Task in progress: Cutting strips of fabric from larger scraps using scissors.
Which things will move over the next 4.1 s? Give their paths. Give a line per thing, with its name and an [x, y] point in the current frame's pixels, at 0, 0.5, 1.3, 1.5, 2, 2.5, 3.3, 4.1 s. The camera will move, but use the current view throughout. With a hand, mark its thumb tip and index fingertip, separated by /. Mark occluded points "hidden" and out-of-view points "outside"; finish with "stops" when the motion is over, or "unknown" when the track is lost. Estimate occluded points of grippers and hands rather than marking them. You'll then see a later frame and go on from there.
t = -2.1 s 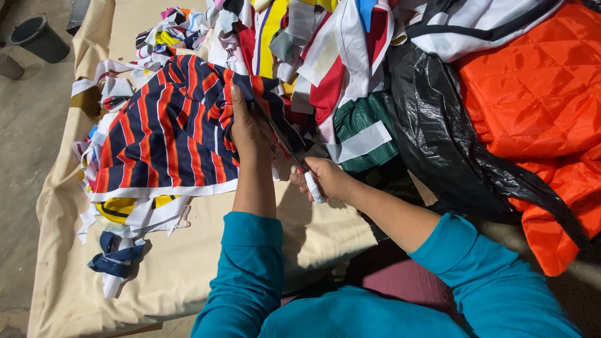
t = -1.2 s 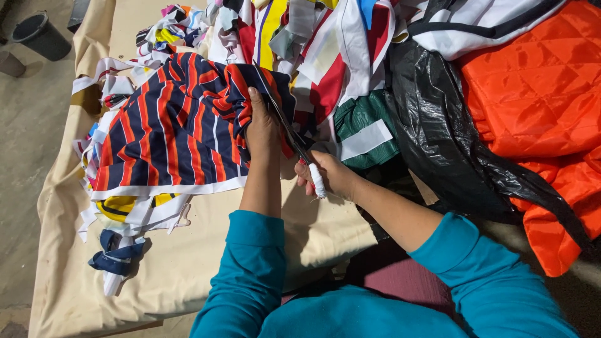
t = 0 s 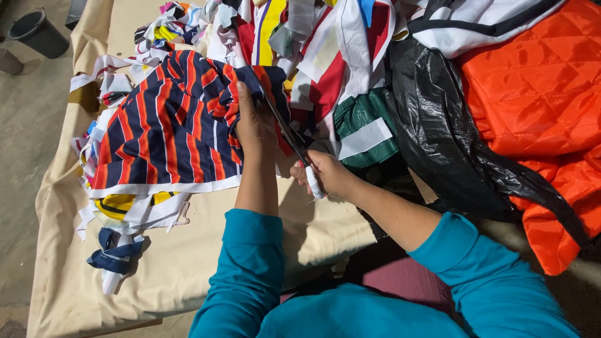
left hand: [238, 84]/[249, 77] [243, 98]/[251, 92] [246, 95]/[249, 92] [255, 94]/[252, 96] [238, 93]/[245, 87] [248, 87]/[247, 85] [245, 89]/[243, 98] [243, 90]/[242, 97]
right hand: [289, 169]/[299, 173] [288, 168]/[297, 177] [286, 168]/[298, 174] [289, 166]/[299, 172] [286, 174]/[298, 176] [287, 169]/[296, 177] [288, 164]/[299, 180] [282, 171]/[295, 187]

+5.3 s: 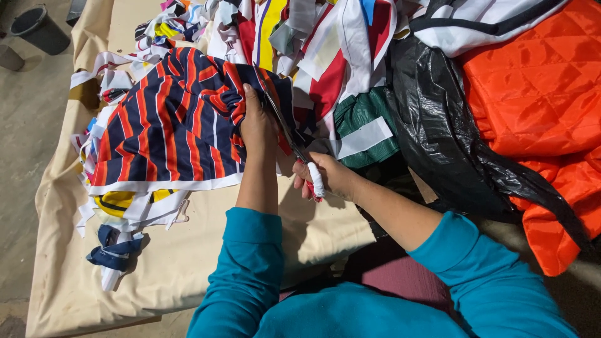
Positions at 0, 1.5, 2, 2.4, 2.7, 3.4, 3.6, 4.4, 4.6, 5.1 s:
left hand: [246, 96]/[257, 95] [242, 101]/[260, 95] [251, 104]/[264, 103] [255, 98]/[266, 105] [256, 95]/[263, 101] [232, 85]/[241, 77] [238, 91]/[250, 83] [241, 99]/[253, 101] [241, 84]/[246, 87] [233, 87]/[247, 76]

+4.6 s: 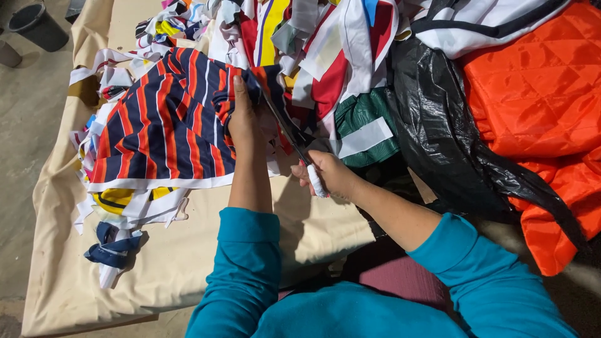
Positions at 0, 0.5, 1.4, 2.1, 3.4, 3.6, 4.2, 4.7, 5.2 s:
large scissors with white-wrapped handle: [292, 142] [290, 145] [298, 139] [293, 145] [287, 150] [284, 150] [294, 141] [284, 122] [290, 128]
left hand: [243, 83]/[248, 86] [235, 85]/[249, 75] [252, 107]/[265, 101] [242, 85]/[261, 79] [222, 80]/[249, 74] [223, 82]/[241, 88] [229, 77]/[250, 66] [249, 70]/[265, 68] [256, 83]/[268, 81]
right hand: [289, 168]/[300, 174] [293, 162]/[292, 173] [291, 160]/[300, 177] [288, 164]/[291, 175] [296, 179]/[304, 176] [290, 185]/[299, 175] [289, 161]/[292, 166] [277, 144]/[285, 156] [282, 151]/[292, 163]

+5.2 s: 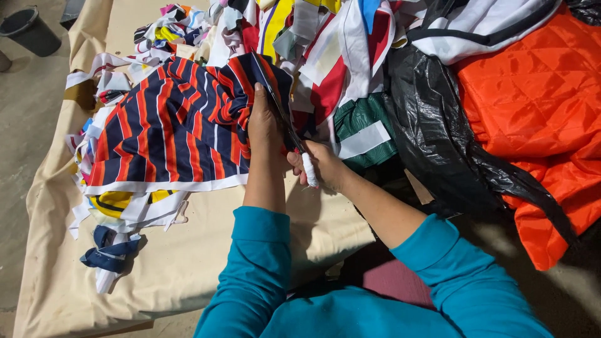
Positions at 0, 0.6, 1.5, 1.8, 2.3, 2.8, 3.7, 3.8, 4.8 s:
navy and orange striped fabric: [185, 122] [184, 121] [179, 123] [177, 122] [177, 123] [175, 124] [172, 125] [172, 125] [179, 123]
large scissors with white-wrapped handle: [291, 131] [292, 133] [285, 138] [286, 137] [285, 139] [286, 138] [283, 140] [283, 141] [287, 138]
left hand: [258, 87]/[269, 86] [255, 86]/[267, 84] [239, 81]/[248, 80] [242, 84]/[250, 86] [238, 85]/[247, 88] [248, 85]/[256, 92] [228, 74]/[242, 80] [230, 81]/[238, 80] [245, 81]/[252, 78]
right hand: [283, 153]/[293, 165] [284, 156]/[295, 162] [282, 166]/[292, 172] [283, 165]/[292, 168] [282, 165]/[292, 169] [285, 167]/[294, 168] [281, 168]/[291, 170] [281, 169]/[290, 172] [283, 163]/[292, 169]

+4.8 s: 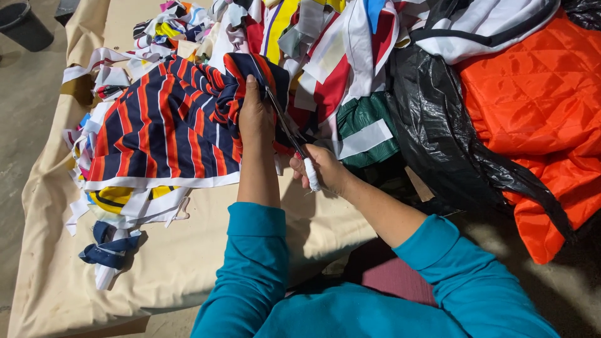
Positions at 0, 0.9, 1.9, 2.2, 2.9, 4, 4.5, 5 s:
left hand: [249, 77]/[256, 74] [255, 79]/[259, 81] [254, 84]/[261, 85] [251, 85]/[258, 84] [259, 89]/[263, 92] [247, 73]/[256, 71] [255, 76]/[263, 76] [253, 84]/[257, 85]

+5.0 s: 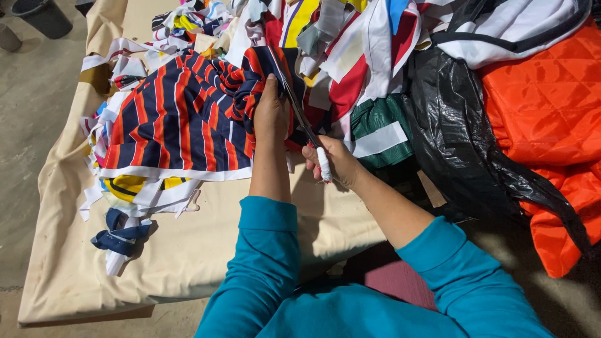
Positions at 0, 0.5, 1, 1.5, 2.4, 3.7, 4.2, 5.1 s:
large scissors with white-wrapped handle: [305, 125] [305, 127] [304, 125] [294, 134] [303, 133] [305, 128] stops
left hand: [269, 80]/[272, 81] [272, 76]/[281, 78] [271, 80]/[272, 84] [247, 57]/[261, 54] [257, 58]/[276, 56] [264, 80]/[275, 80] [270, 77]/[283, 77] [279, 74]/[285, 74]
right hand: [298, 146]/[306, 161] [295, 146]/[302, 162] [295, 146]/[303, 161] [295, 159]/[303, 169] [299, 147]/[302, 162] stops

